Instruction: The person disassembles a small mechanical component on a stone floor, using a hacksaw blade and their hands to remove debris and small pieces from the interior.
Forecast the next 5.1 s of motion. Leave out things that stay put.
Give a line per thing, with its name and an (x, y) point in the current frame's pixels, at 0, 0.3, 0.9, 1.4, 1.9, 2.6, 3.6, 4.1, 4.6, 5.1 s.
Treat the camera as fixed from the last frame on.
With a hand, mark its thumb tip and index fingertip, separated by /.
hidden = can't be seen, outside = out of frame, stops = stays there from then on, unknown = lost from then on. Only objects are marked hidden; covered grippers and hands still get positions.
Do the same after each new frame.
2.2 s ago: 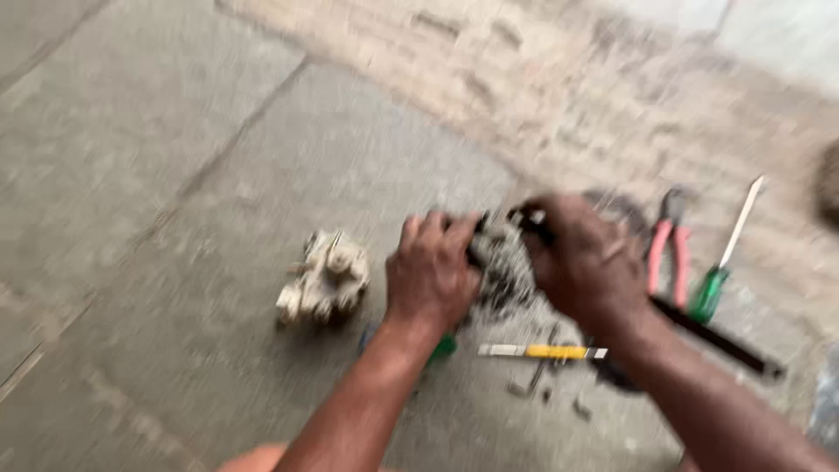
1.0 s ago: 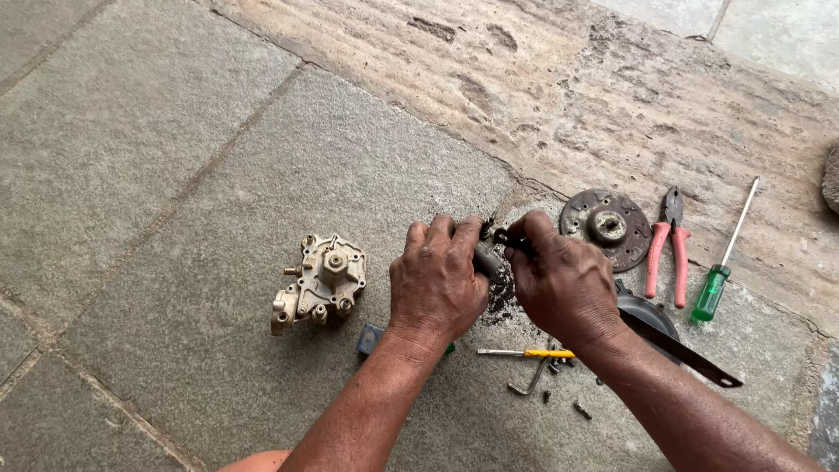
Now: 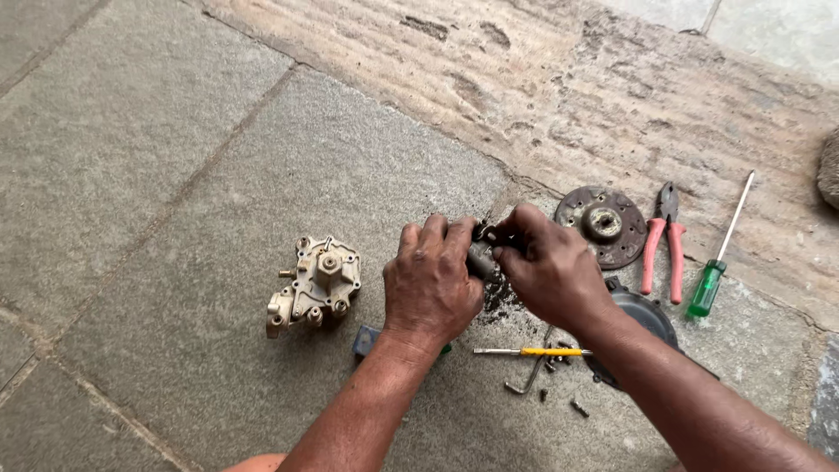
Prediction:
dark greasy metal housing: (478, 257) (476, 261) (470, 262) (465, 267) (468, 264) (451, 250) (463, 262) (460, 271) (462, 274) (459, 265)
hacksaw blade: (514, 241) (514, 245) (510, 249) (606, 316) (605, 303) (510, 260) (495, 257) (595, 280) (569, 244) (582, 262)
left hand: (460, 264)/(464, 224) (456, 266)/(460, 221) (451, 263)/(454, 228) (452, 261)/(447, 209) (449, 261)/(441, 204) (445, 244)/(418, 194) (457, 252)/(438, 193) (489, 307)/(454, 228) (478, 300)/(452, 243) (467, 264)/(419, 220)
right hand: (506, 241)/(511, 239) (500, 250)/(510, 243) (504, 260)/(504, 257) (503, 255)/(497, 256) (504, 250)/(493, 250) (508, 271)/(496, 252) (502, 276)/(510, 291) (539, 252)/(528, 255) (512, 255)/(504, 266) (512, 266)/(505, 270)

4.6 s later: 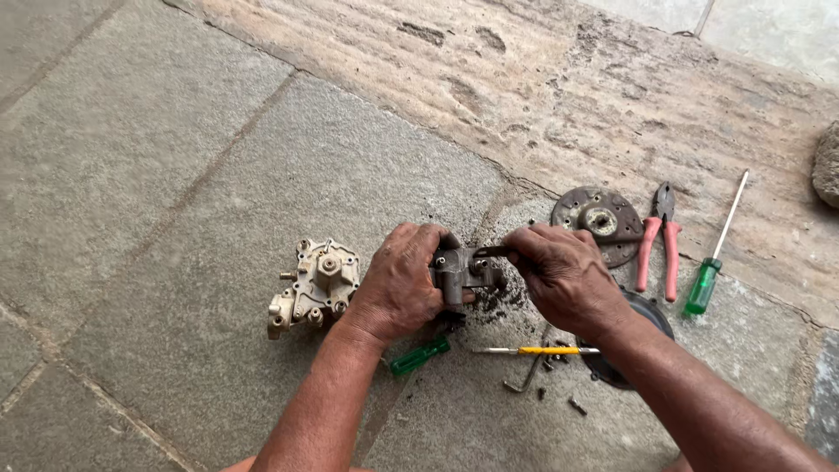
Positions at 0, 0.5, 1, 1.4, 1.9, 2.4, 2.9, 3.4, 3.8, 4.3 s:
hacksaw blade: (564, 244) (576, 261) (573, 309) (562, 319) (605, 303) (594, 325) (592, 327) (593, 316) (596, 321) (593, 324)
left hand: (474, 300)/(447, 245) (463, 265)/(415, 222) (425, 222)/(422, 210) (417, 244)/(437, 249) (440, 228)/(451, 243) (445, 226)/(451, 246) (437, 222)/(445, 246) (439, 223)/(448, 249) (442, 226)/(447, 244) (434, 220)/(444, 243)
right hand: (507, 255)/(500, 266) (506, 266)/(500, 271) (493, 289)/(496, 292) (492, 297)/(498, 303) (525, 256)/(511, 226) (499, 269)/(486, 248) (493, 263)/(480, 244) (490, 263)/(481, 241) (485, 262)/(475, 239) (487, 275)/(474, 254)

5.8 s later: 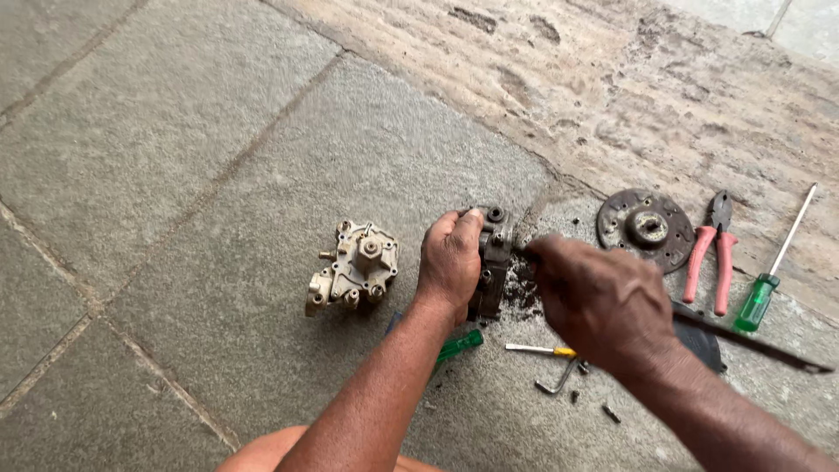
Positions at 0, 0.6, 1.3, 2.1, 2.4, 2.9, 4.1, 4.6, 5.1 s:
dark greasy metal housing: (490, 262) (490, 261) (490, 265) (495, 261) (499, 264) (507, 271) (498, 266) (497, 255) (499, 244)
hacksaw blade: (674, 312) (679, 295) (651, 322) (671, 245) (665, 202) hidden (639, 192) (639, 209) (659, 217)
left hand: (476, 211)/(488, 229) (472, 214)/(486, 229) (470, 215)/(485, 227) (480, 204)/(499, 241) (492, 201)/(501, 250) (505, 206)/(502, 259) (504, 209)/(514, 243) (485, 197)/(489, 232) (484, 196)/(481, 232)
right hand: (533, 265)/(528, 269) (531, 262)/(527, 265) (524, 267)/(519, 266) (582, 229)/(559, 231) (558, 241)/(529, 243) (568, 232)/(546, 236) (550, 230)/(523, 235) (553, 224)/(530, 221) (555, 224)/(531, 218)

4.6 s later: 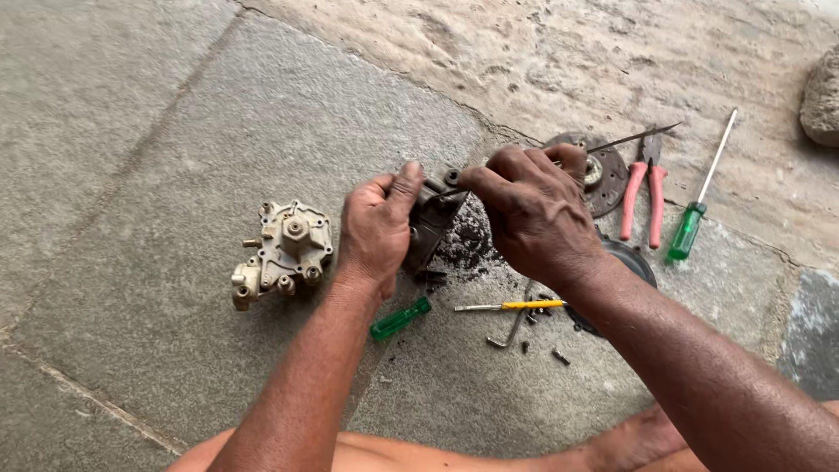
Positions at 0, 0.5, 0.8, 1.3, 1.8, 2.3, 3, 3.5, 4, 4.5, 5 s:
dark greasy metal housing: (433, 223) (434, 211) (434, 205) (392, 176) (383, 176) (380, 177) (403, 162) (418, 174) (421, 190) stops
hacksaw blade: (566, 157) (586, 164) (598, 149) (525, 126) (489, 57) (486, 66) (515, 84) (583, 79) (569, 108) (587, 114) (559, 217)
left hand: (411, 162)/(423, 199) (410, 161)/(415, 201) (409, 160)/(418, 187) (364, 127)/(378, 164) (353, 131)/(376, 172) (352, 122)/(373, 142) (368, 104)/(378, 145) (387, 110)/(392, 148) (400, 144)/(404, 166) (397, 132)/(398, 167) (395, 128)/(400, 168)
right hand: (484, 183)/(461, 183) (487, 184)/(461, 180) (511, 167)/(481, 175) (436, 143)/(423, 143) (407, 128)/(394, 138) (402, 139)/(385, 146) (418, 134)/(408, 137) (503, 109)/(468, 124) (483, 147)/(460, 160) (508, 134)/(486, 145) (474, 159)/(456, 163)

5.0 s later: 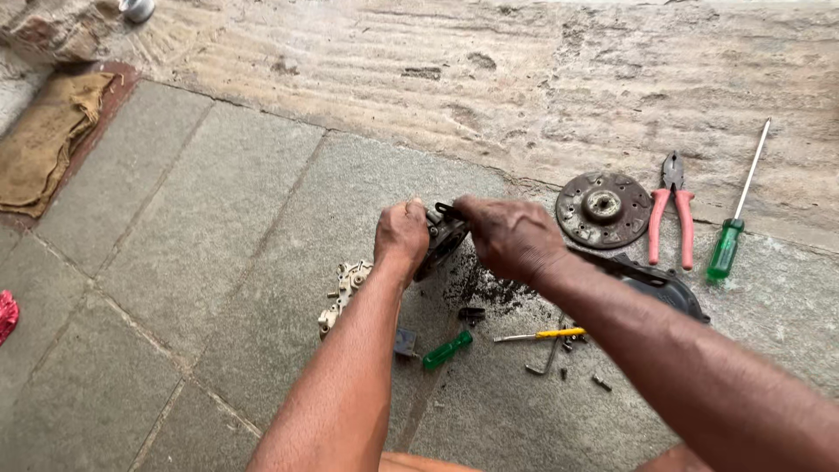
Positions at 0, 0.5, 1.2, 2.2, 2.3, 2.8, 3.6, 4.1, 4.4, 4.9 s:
hacksaw blade: (561, 248) (449, 213) (515, 310) (502, 344) (504, 333) (505, 334) (515, 340) (513, 329) (506, 316) (517, 307)
right hand: (469, 213)/(460, 218) (456, 229)/(444, 214) (468, 251)/(458, 220) (462, 262)/(458, 220) (475, 262)/(464, 221) (475, 258)/(466, 223) (479, 258)/(462, 220) (470, 253)/(452, 212) (477, 248)/(460, 214) (485, 230)/(487, 200)

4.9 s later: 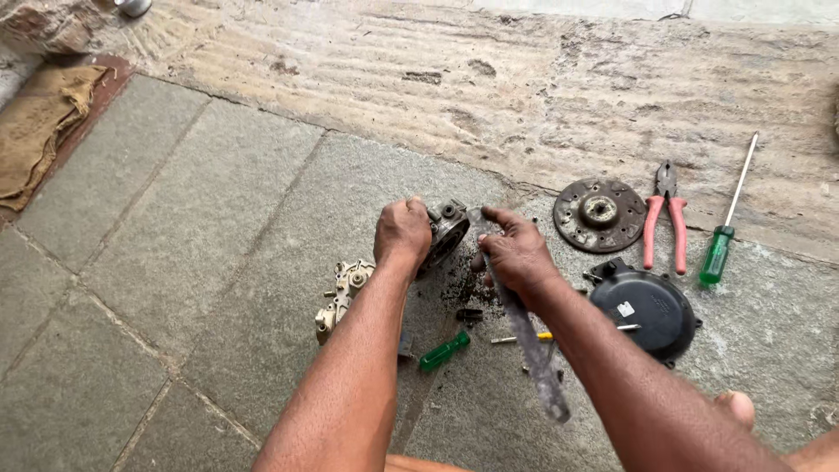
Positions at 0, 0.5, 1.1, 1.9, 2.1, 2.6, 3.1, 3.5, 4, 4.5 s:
dark greasy metal housing: (443, 233) (448, 237) (451, 236) (454, 239) (452, 253) (442, 251) (441, 253) (439, 253) (435, 247) (433, 247)
hacksaw blade: (516, 315) (521, 328) (521, 322) (537, 316) (534, 337) (534, 354) (550, 349) (541, 342) (548, 339) (538, 336)
left hand: (410, 202)/(423, 229) (414, 201)/(425, 228) (420, 204)/(431, 232) (414, 225)/(426, 247) (409, 236)/(430, 253) (428, 247)/(428, 266) (426, 248)/(426, 268) (423, 242)/(425, 261) (421, 239)/(419, 263) (421, 240)/(418, 263)
right hand: (488, 239)/(491, 210) (484, 246)/(488, 217) (484, 244)/(487, 216) (499, 244)/(499, 207) (488, 256)/(484, 221) (478, 268)/(463, 235) (487, 266)/(464, 229) (478, 264)/(465, 229) (479, 263)/(465, 233) (466, 254)/(446, 224)

